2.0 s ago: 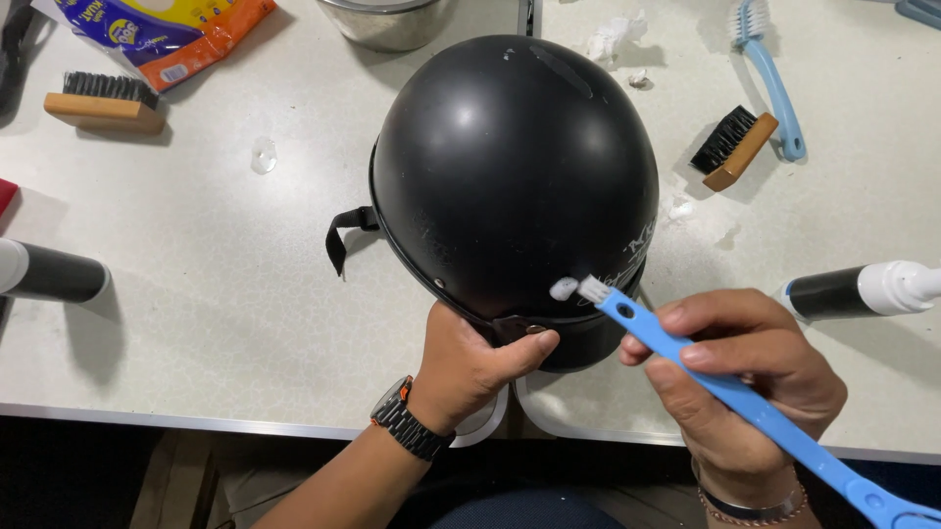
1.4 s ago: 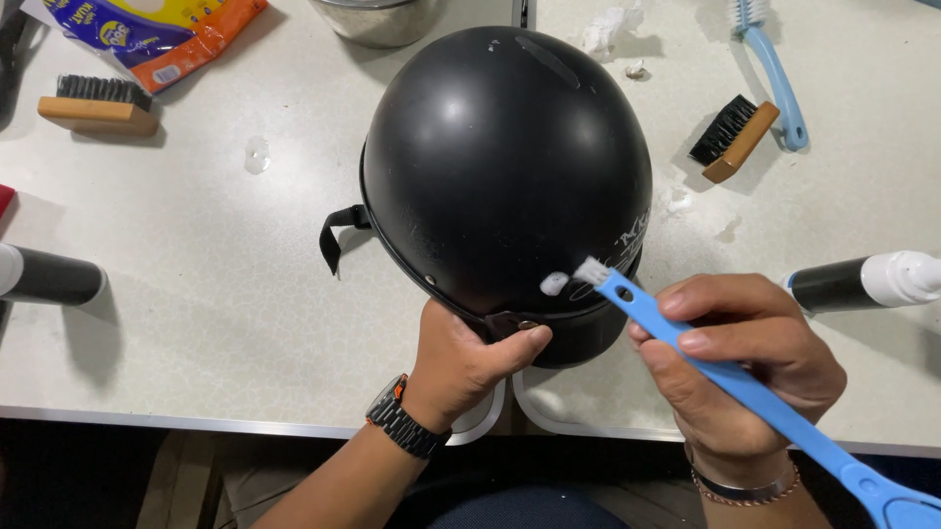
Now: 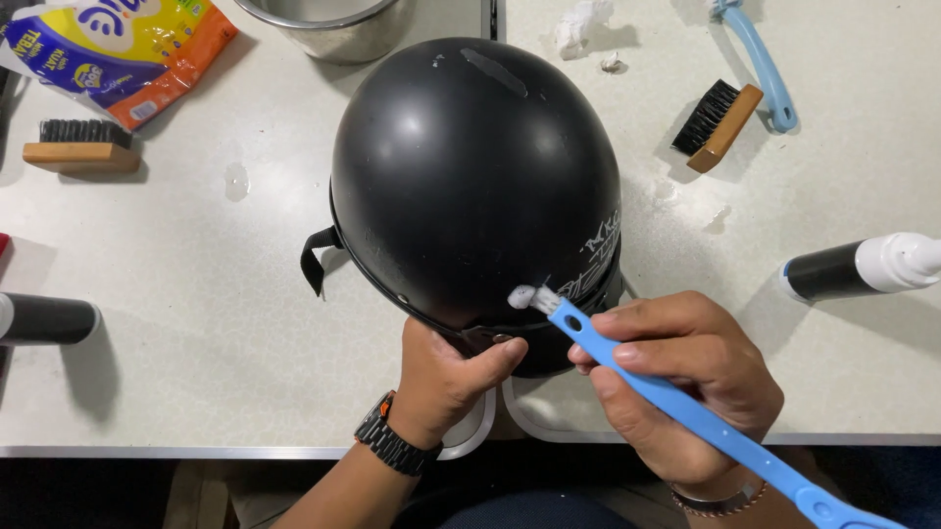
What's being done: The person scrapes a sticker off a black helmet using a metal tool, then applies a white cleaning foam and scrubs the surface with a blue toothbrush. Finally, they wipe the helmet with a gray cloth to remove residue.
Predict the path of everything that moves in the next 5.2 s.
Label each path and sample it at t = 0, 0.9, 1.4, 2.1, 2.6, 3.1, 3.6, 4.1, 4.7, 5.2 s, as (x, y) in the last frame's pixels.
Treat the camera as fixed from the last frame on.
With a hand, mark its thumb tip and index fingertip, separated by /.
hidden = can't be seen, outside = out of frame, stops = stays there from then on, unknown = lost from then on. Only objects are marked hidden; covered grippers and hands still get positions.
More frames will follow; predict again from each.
long blue toothbrush with small white tip: (691, 414) (696, 412) (690, 414) (680, 421) (677, 415) (659, 445) (670, 430) (675, 443) (667, 441) (660, 432)
left hand: (526, 337)/(512, 307) (522, 337)/(508, 319) (524, 338)/(510, 309) (525, 338)/(511, 325) (523, 336)/(510, 312) (524, 337)/(512, 305) (522, 336)/(510, 318) (524, 338)/(507, 336) (525, 339)/(515, 305) (527, 340)/(519, 315)
right hand: (601, 371)/(624, 363) (593, 363)/(614, 356) (590, 363)/(616, 355) (578, 367)/(604, 360) (577, 357)/(603, 354) (552, 380)/(569, 374) (562, 371)/(586, 367) (569, 376)/(590, 378) (563, 375)/(583, 372) (563, 376)/(582, 371)

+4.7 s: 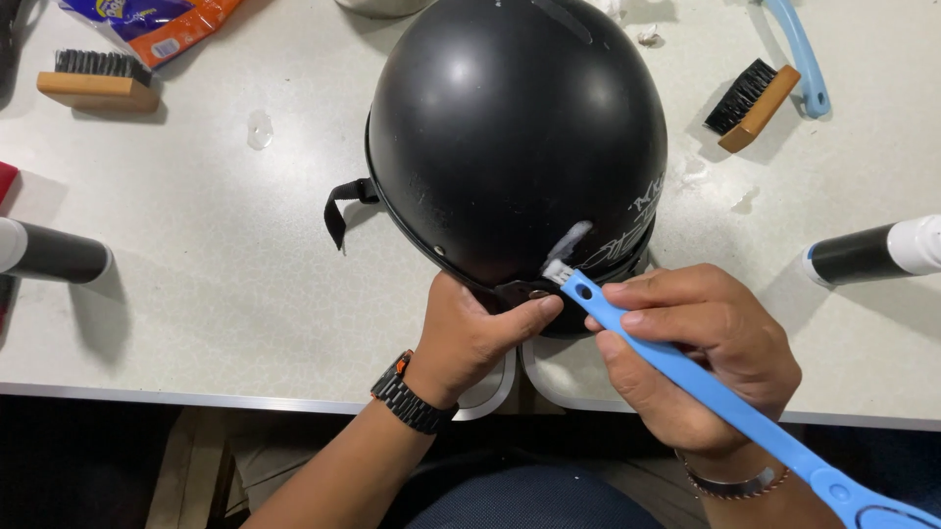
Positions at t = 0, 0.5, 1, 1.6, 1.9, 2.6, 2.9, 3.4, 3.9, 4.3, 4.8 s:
long blue toothbrush with small white tip: (713, 394) (705, 386) (704, 366) (701, 372) (702, 385) (716, 382) (713, 391) (733, 378) (743, 375) (761, 362) (759, 362)
right hand: (603, 330)/(628, 325) (603, 332)/(626, 325) (605, 326)/(627, 314) (599, 330)/(623, 318) (594, 329)/(618, 321) (608, 322)/(637, 314) (608, 328)/(636, 322) (607, 314)/(639, 307) (624, 305)/(653, 301) (633, 301)/(667, 294) (632, 295)/(665, 292)

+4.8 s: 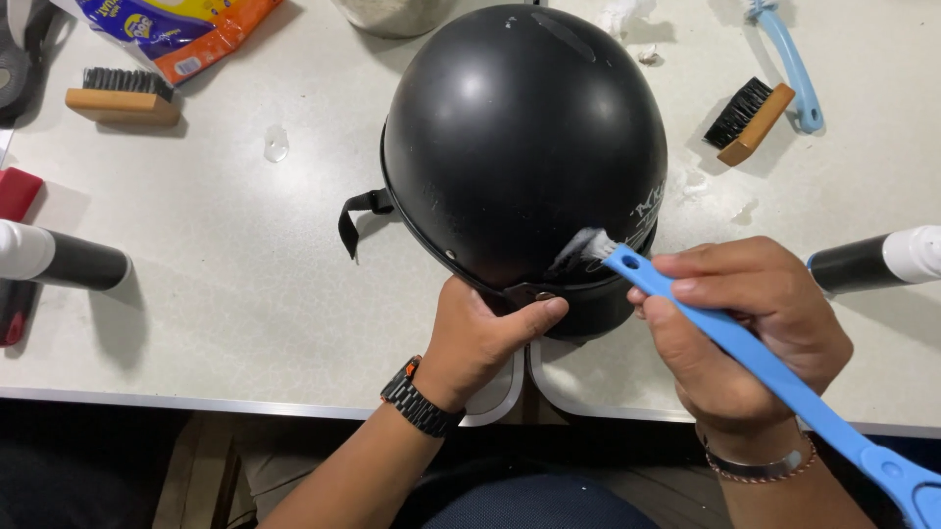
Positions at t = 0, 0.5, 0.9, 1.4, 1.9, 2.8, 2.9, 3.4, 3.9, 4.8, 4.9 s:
long blue toothbrush with small white tip: (762, 363) (757, 367) (729, 386) (724, 386) (738, 371) (715, 380) (725, 370) (736, 368) (724, 385) stops
right hand: (638, 300)/(670, 297) (629, 302)/(663, 301) (617, 314)/(647, 312) (614, 315)/(647, 315) (629, 308)/(664, 305) (612, 316)/(643, 315) (620, 311)/(652, 308) (631, 308)/(666, 305) (615, 318)/(647, 320) (616, 321)/(637, 318) (618, 322)/(639, 317)

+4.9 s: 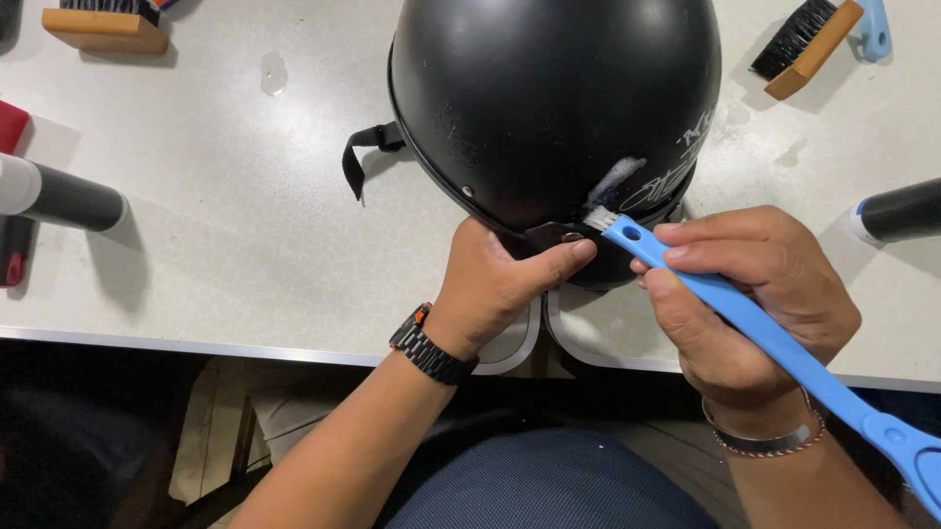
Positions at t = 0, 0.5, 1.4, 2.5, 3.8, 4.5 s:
black helmet: (554, 87) (554, 92) (555, 101) (557, 102) (556, 105) (555, 110)
right hand: (649, 261)/(673, 255) (651, 260)/(672, 256) (655, 260)/(673, 255) (652, 266)/(666, 259) (649, 271)/(648, 249) (669, 270)/(646, 246)

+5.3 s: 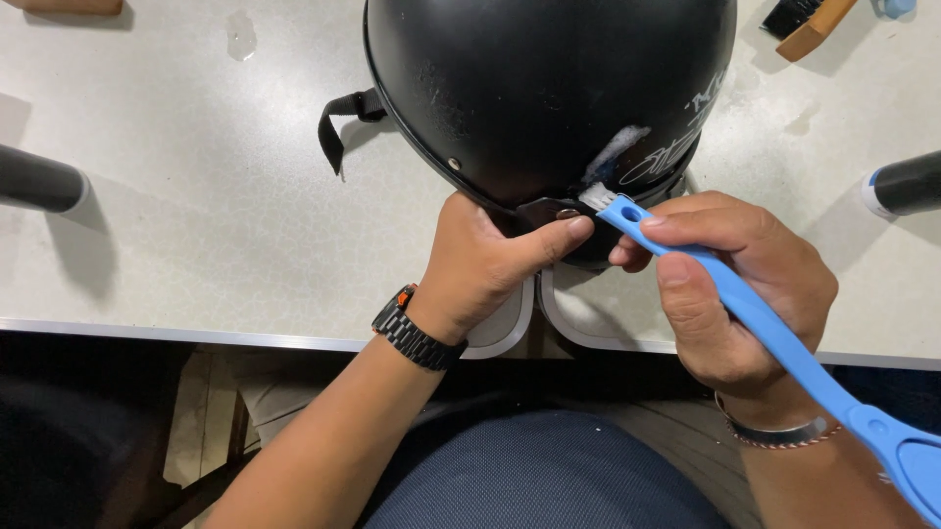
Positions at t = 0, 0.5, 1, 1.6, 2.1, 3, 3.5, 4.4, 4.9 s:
black helmet: (550, 69) (551, 71) (551, 82) (554, 88) (548, 38) (543, 40) (542, 36) (542, 43) (544, 45)
long blue toothbrush with small white tip: (759, 317) (759, 315) (755, 314) (752, 321) (809, 291) (804, 293) (827, 263) (763, 304) (714, 321)
left hand: (585, 222)/(570, 211) (586, 222)/(571, 208) (587, 222)/(574, 201) (589, 224)/(564, 224) (592, 224)/(581, 200) (593, 221)/(584, 186) stops
right hand: (664, 255)/(647, 228) (668, 252)/(651, 229) (669, 257)/(655, 231) (672, 261)/(665, 234) (705, 220)/(681, 198) (690, 224)/(672, 202) (700, 213)/(680, 190) (655, 210)/(644, 194) (622, 226)/(613, 213)

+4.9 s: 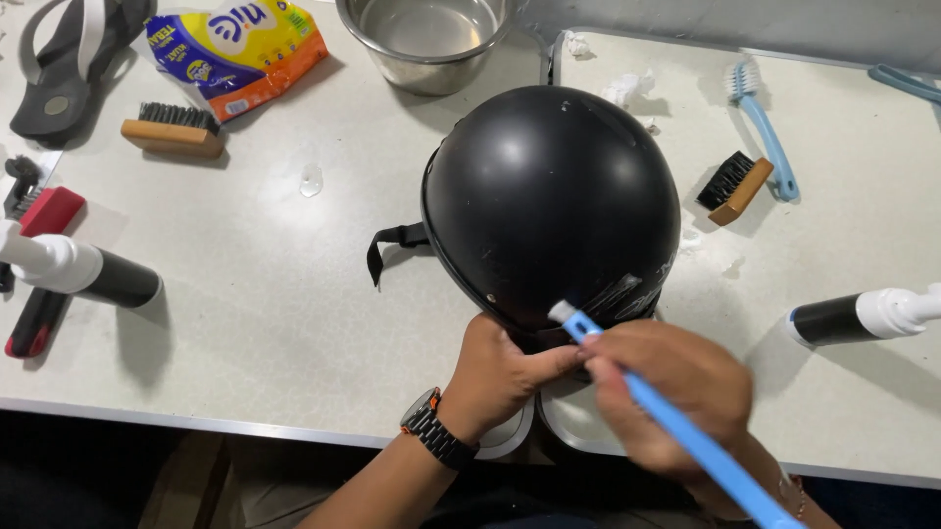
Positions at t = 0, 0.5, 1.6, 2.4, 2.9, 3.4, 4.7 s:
long blue toothbrush with small white tip: (681, 426) (638, 444) (656, 400) (635, 409) (610, 422) (662, 406) (653, 400)
left hand: (592, 350)/(576, 316) (587, 350)/(571, 325) (596, 351)/(578, 319) (584, 345)/(570, 303) (582, 349)/(555, 327) (588, 349)/(571, 310) (588, 346)/(572, 323)
right hand: (611, 352)/(604, 341) (586, 365)/(585, 358) (598, 350)/(597, 331) (594, 361)/(602, 345) (572, 371)/(570, 355) (616, 348)/(631, 354) (607, 353)/(608, 328)

